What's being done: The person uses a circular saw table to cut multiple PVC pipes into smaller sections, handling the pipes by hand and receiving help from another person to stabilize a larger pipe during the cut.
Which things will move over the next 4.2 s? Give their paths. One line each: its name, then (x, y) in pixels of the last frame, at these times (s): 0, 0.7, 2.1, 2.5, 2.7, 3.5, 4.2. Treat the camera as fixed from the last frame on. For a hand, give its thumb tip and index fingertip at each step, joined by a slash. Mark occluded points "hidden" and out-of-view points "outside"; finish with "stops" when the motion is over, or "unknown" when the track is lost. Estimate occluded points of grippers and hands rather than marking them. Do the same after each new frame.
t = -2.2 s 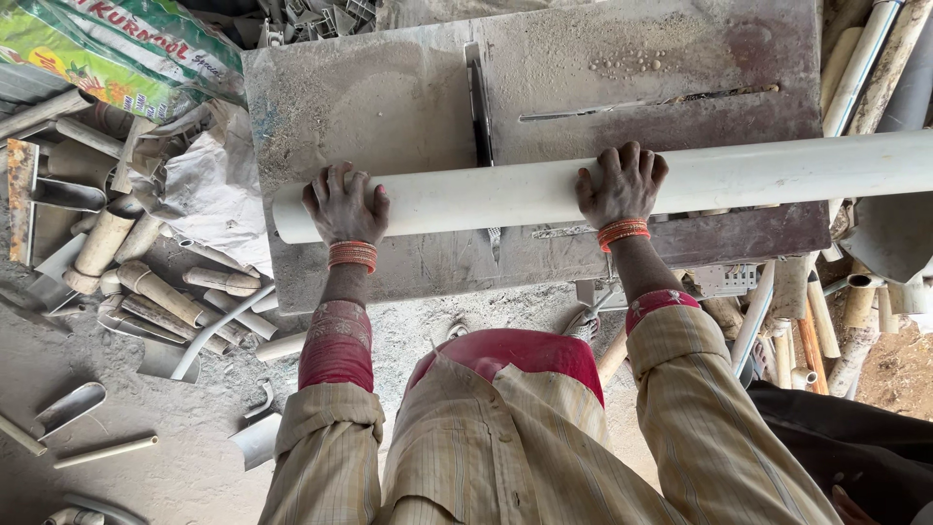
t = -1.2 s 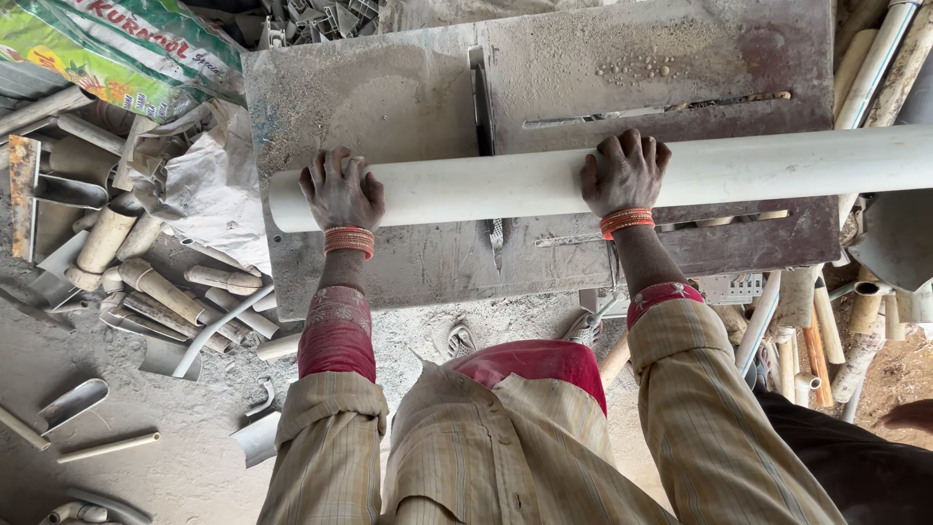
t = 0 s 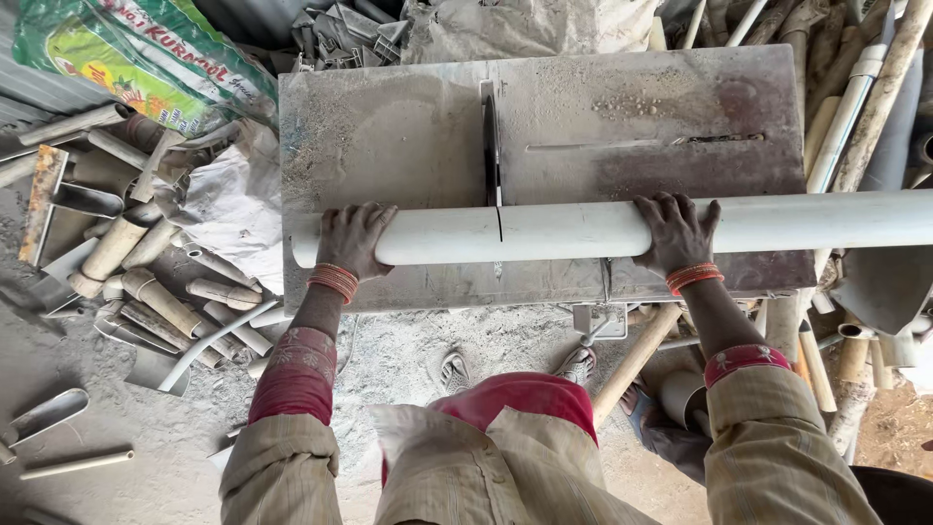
long white PVC pipe: (612, 229) (611, 228) (607, 219) (609, 203) (607, 217) stops
left hand: (389, 273)/(390, 204) (386, 271)/(387, 206) (383, 263)/(388, 198) (378, 258)/(381, 184) (382, 271)/(391, 196) (387, 265)/(397, 195) (389, 260)/(394, 189)
right hand: (636, 259)/(641, 196) (633, 262)/(639, 198) (634, 258)/(641, 191) (632, 242)/(630, 178) (642, 246)/(628, 183) (645, 246)/(637, 191) (637, 249)/(633, 190)

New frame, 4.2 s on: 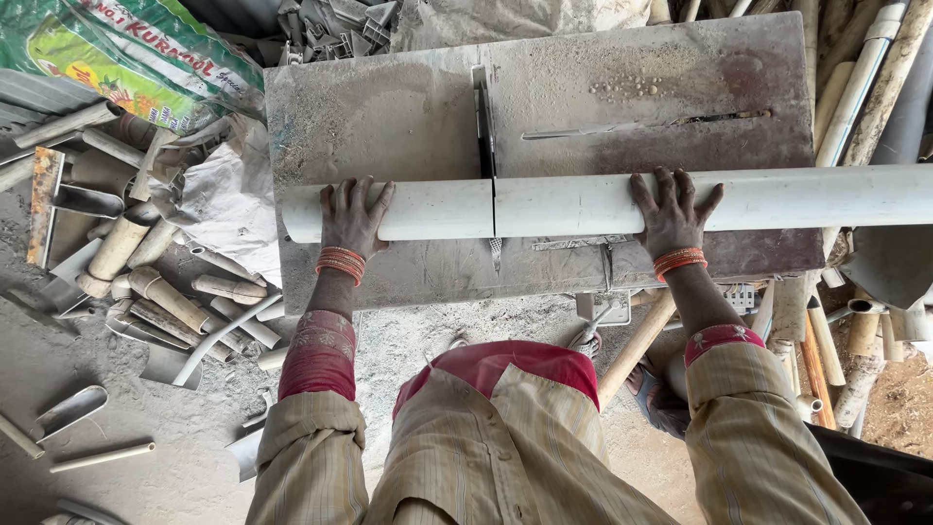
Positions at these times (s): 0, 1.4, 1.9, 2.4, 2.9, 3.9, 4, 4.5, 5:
left hand: (389, 254)/(391, 183) (390, 251)/(386, 178) (392, 245)/(384, 181) (389, 244)/(384, 179) (401, 247)/(399, 170) (406, 248)/(408, 183) (407, 248)/(408, 183) (403, 245)/(405, 181) (406, 239)/(403, 175)
right hand: (638, 234)/(632, 174) (655, 222)/(635, 163) (651, 219)/(637, 166) (660, 205)/(638, 164) (651, 215)/(638, 153) (640, 222)/(629, 169) (639, 223)/(628, 169) (639, 216)/(629, 170) (634, 227)/(625, 165)

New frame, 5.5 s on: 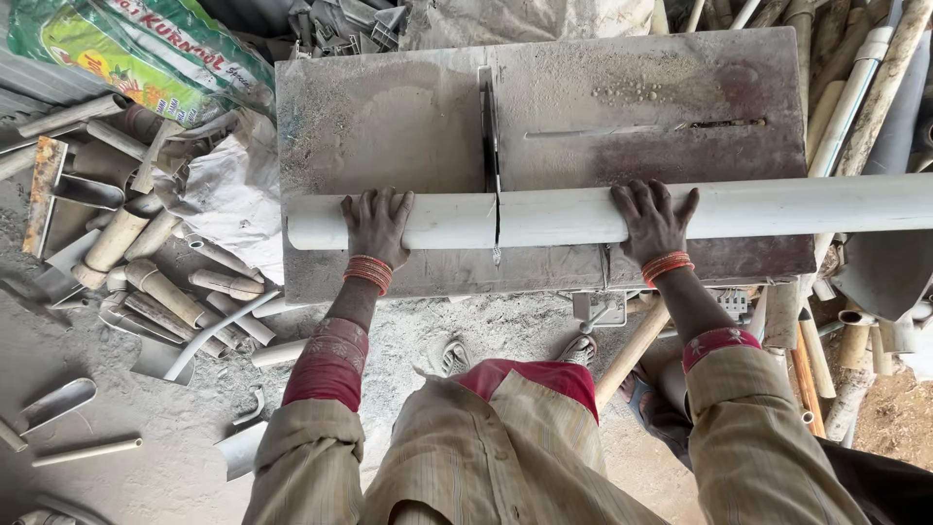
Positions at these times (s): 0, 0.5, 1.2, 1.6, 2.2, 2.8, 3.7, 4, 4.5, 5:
long white PVC pipe: (609, 214) (706, 200) (714, 202) (719, 198) (720, 193) (715, 183) (718, 235) (692, 253) (664, 275) (654, 275)
short white PVC pipe section: hidden (391, 214) (388, 195) (387, 198) (397, 201) (395, 203) (397, 275) (415, 309) (398, 342) (389, 365)
left hand: (402, 252)/(406, 192) (399, 245)/(408, 187) (393, 230)/(409, 172) (393, 230)/(405, 170) (406, 233)/(408, 166) (414, 234)/(399, 160) (427, 297)/(378, 257) (436, 313)/(396, 308) (380, 349)/(391, 343) (366, 406)/(417, 391)
right hand: (625, 243)/(615, 185) (630, 233)/(615, 182) (624, 238)/(611, 180) (626, 231)/(612, 171) (628, 231)/(617, 164) (623, 219)/(620, 145) (616, 255)/(622, 207) (583, 270)/(590, 225) (556, 292)/(559, 243) (566, 294)/(575, 238)

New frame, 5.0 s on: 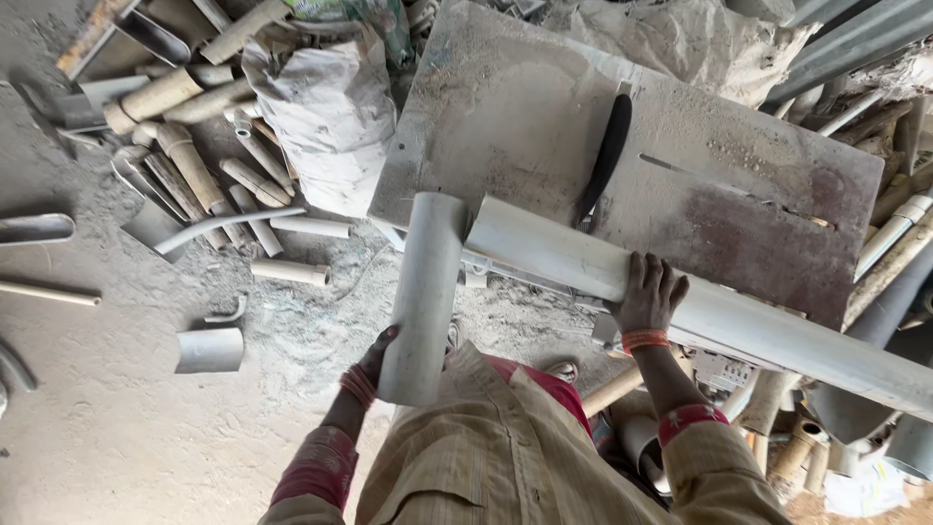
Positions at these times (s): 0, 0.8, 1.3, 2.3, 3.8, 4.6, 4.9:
long white PVC pipe: (697, 312) (662, 298) (618, 260) (617, 239) (609, 231) (580, 223) (590, 220)
short white PVC pipe section: (424, 299) (351, 299) (195, 182) hidden hidden hidden hidden
left hand: (394, 325)/(436, 334) (348, 309)/(388, 286) (245, 219)/(255, 208) (468, 168)/(458, 137) (469, 152)/(459, 120) (537, 176)/(526, 151) (539, 174)/(524, 168)
right hand: (605, 301)/(639, 253) (597, 301)/(630, 266) (675, 333)/(719, 305) (676, 298)/(727, 253) (677, 300)/(730, 249) (661, 288)/(718, 237) (742, 299)/(771, 290)

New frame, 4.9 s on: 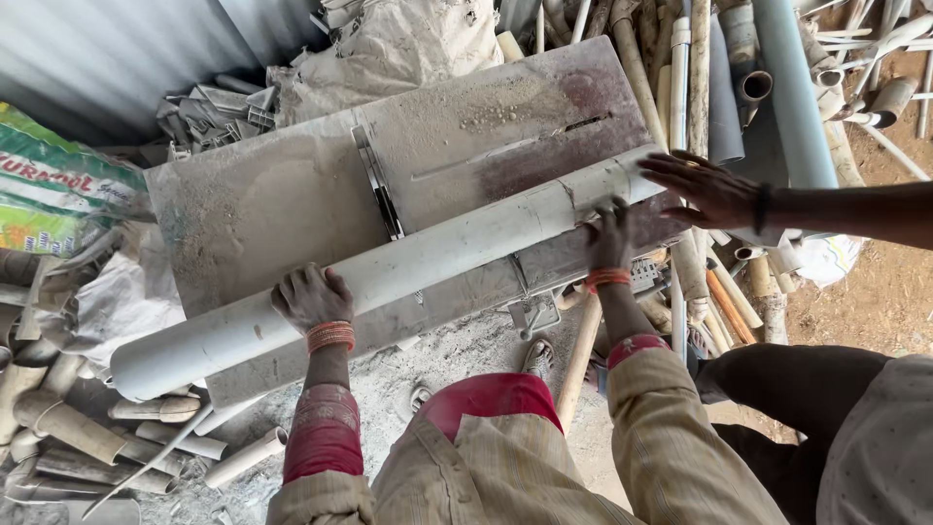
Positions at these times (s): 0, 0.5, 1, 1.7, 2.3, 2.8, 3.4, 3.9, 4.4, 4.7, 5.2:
long white PVC pipe: (405, 268) (412, 270) (426, 259) (425, 254) (428, 252) (433, 245) (440, 235) (441, 227) (438, 225) (431, 228) (431, 216)
left hand: (329, 270)/(316, 272) (351, 275)/(332, 268) (369, 287)/(345, 258) (364, 277)/(341, 248) (357, 267)/(334, 239) (349, 256)/(325, 230) (347, 244)/(320, 214) (343, 221)/(308, 190) (318, 209)/(286, 186) (371, 255)/(354, 227) (365, 232)/(348, 221)
right hand: (579, 226)/(591, 203) (499, 271)/(502, 205) (498, 272)/(497, 207) (496, 268)/(497, 203) (500, 268)/(494, 200) (494, 246)/(498, 194) (492, 200)/(498, 163) (489, 181)/(490, 146) (492, 172)/(490, 138) (500, 169)/(495, 135) (487, 186)/(492, 168)

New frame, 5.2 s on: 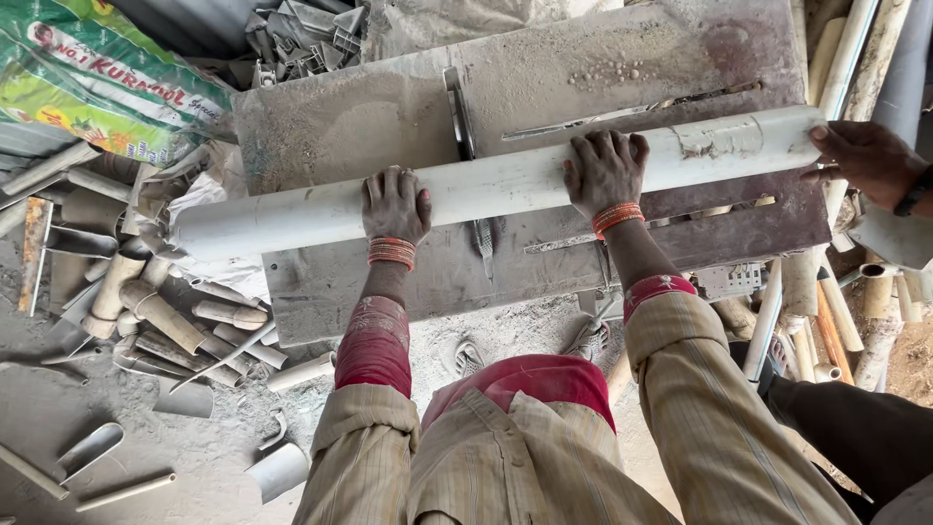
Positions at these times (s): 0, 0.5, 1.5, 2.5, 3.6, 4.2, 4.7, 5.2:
long white PVC pipe: (499, 185) (494, 178) (518, 270) (513, 243) (507, 250) (507, 245) (506, 244) (507, 238)
left hand: (425, 190)/(409, 176) (425, 179)/(406, 164) (411, 325)/(411, 262) (391, 299)/(391, 231) (388, 300)/(386, 238) (386, 300)/(383, 237) (386, 295)/(383, 234) (386, 298)/(379, 229)
right hand: (569, 162)/(579, 141) (565, 147)/(570, 136) (599, 295)/(572, 223) (598, 262)/(596, 210) (597, 264)/(584, 207) (595, 261)/(581, 204) stops

